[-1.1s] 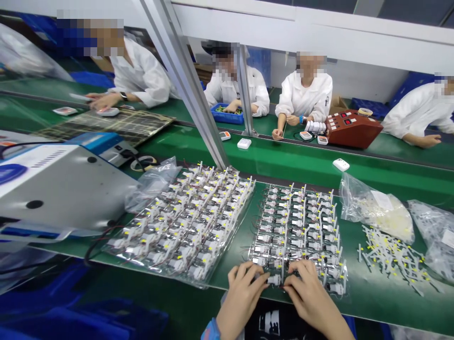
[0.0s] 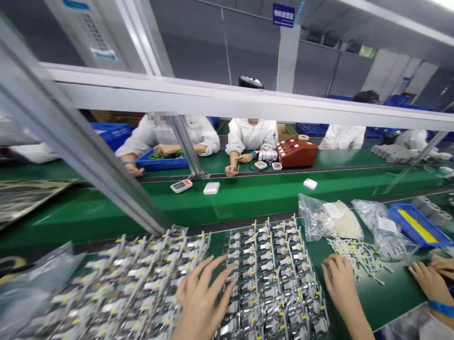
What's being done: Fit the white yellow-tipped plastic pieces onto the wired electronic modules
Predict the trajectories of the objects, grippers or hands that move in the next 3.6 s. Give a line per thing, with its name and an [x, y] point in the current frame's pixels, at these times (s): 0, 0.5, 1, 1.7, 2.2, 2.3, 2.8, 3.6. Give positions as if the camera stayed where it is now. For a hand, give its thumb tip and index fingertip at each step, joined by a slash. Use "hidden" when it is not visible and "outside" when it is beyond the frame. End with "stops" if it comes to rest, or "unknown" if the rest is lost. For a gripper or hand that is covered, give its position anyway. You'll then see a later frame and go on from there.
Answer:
white wired electronic module: [235, 237] hidden hidden hidden [253, 226] [255, 226] [256, 225] [259, 224]
white yellow-tipped plastic piece: hidden [315, 249] [270, 228] [272, 213] [265, 218] stops
left hand: [229, 283]/[235, 268] [217, 240]/[227, 231] [227, 238]/[232, 235] [226, 238]/[226, 235] [248, 228]/[248, 227] [250, 228]/[251, 227] [248, 227]/[253, 226] [250, 227]/[255, 226]
right hand: [323, 267]/[322, 267] [315, 253]/[314, 250] [269, 229]/[273, 232] [274, 220]/[271, 217] [263, 219]/[269, 215] [263, 221]/[268, 216] [263, 223]/[269, 217] [262, 225]/[272, 221]

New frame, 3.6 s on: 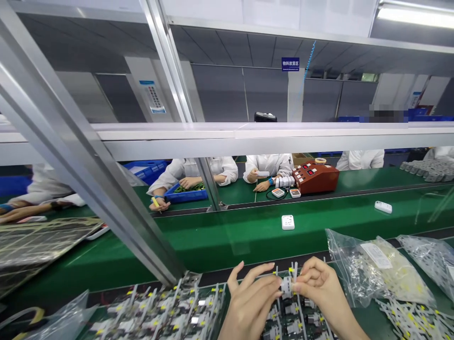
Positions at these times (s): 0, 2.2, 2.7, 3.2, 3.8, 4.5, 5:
white wired electronic module: [286, 285] [248, 285] [252, 289] stops
white yellow-tipped plastic piece: [294, 279] [258, 284] stops
white wired electronic module: hidden hidden hidden hidden [249, 309] outside outside
left hand: [274, 290]/[281, 288] [244, 295]/[248, 292] [239, 290]/[246, 284] [236, 310]/[238, 306] [246, 305]/[243, 310] outside outside

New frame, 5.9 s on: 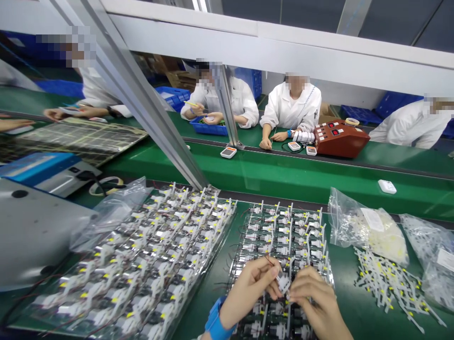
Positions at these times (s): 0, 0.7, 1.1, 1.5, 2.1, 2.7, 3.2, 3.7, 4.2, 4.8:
white wired electronic module: [282, 283] [280, 300] [275, 296] [274, 290] [280, 293] [288, 291] [251, 218] [254, 219] stops
white yellow-tipped plastic piece: [289, 294] [287, 308] [282, 303] [286, 285] [292, 289] [299, 290] [261, 219] stops
left hand: [281, 268]/[280, 275] [286, 275]/[272, 293] [280, 271]/[268, 287] [275, 267]/[266, 284] [271, 268]/[270, 279] [279, 286]/[287, 277] [248, 215]/[251, 216] [251, 217]/[253, 219] [244, 217]/[250, 218] [243, 222]/[243, 227]
right hand: [293, 295]/[288, 304] [291, 312]/[284, 320] [287, 307]/[287, 303] [286, 290]/[286, 309] [293, 291]/[291, 305] [300, 289]/[297, 298] [303, 285]/[299, 284] [302, 283]/[298, 286] [305, 282]/[301, 282] [334, 282]/[328, 280]

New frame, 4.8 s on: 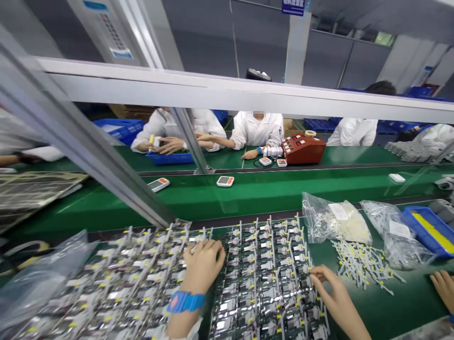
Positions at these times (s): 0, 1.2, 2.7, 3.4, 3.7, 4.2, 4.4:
white wired electronic module: hidden [241, 276] [258, 287] [259, 299] [259, 299] [257, 286] [260, 286]
white yellow-tipped plastic piece: hidden [336, 246] [269, 293] [268, 303] [267, 302] [267, 277] [270, 279]
left hand: [221, 247]/[222, 253] [221, 263]/[219, 270] [253, 276]/[257, 289] [259, 283]/[255, 297] [260, 282]/[255, 297] [252, 275]/[252, 287] [255, 277]/[256, 286]
right hand: [314, 275]/[310, 276] [333, 249]/[333, 248] [274, 298]/[267, 300] [278, 299]/[265, 312] [277, 295]/[264, 307] [278, 287]/[274, 289] [271, 288]/[272, 305]

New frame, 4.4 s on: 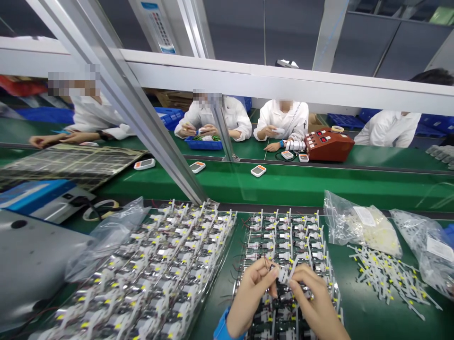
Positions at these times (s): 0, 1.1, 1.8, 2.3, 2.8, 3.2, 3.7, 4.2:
white wired electronic module: [282, 275] [289, 282] [264, 251] [252, 237] stops
white yellow-tipped plastic piece: [292, 270] [297, 275] [272, 248] [261, 235] stops
left hand: [279, 265]/[278, 273] [285, 287]/[294, 276] [243, 234]/[246, 236] [250, 238]/[255, 234] [248, 239]/[256, 234] [245, 239]/[255, 230] [238, 242]/[245, 238] [248, 241]/[249, 246]

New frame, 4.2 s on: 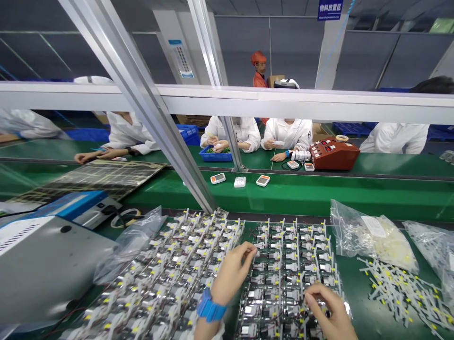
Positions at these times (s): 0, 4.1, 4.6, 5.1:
white wired electronic module: [258, 254] [286, 307] [283, 306] [282, 298]
white yellow-tipped plastic piece: hidden [332, 290] [294, 301] [294, 294]
left hand: [255, 249]/[256, 254] [281, 298]/[286, 301] [282, 309]/[283, 303] [279, 297]/[282, 294]
right hand: [307, 294]/[305, 304] [336, 287]/[333, 291] [297, 298]/[296, 301] [300, 294]/[302, 296]

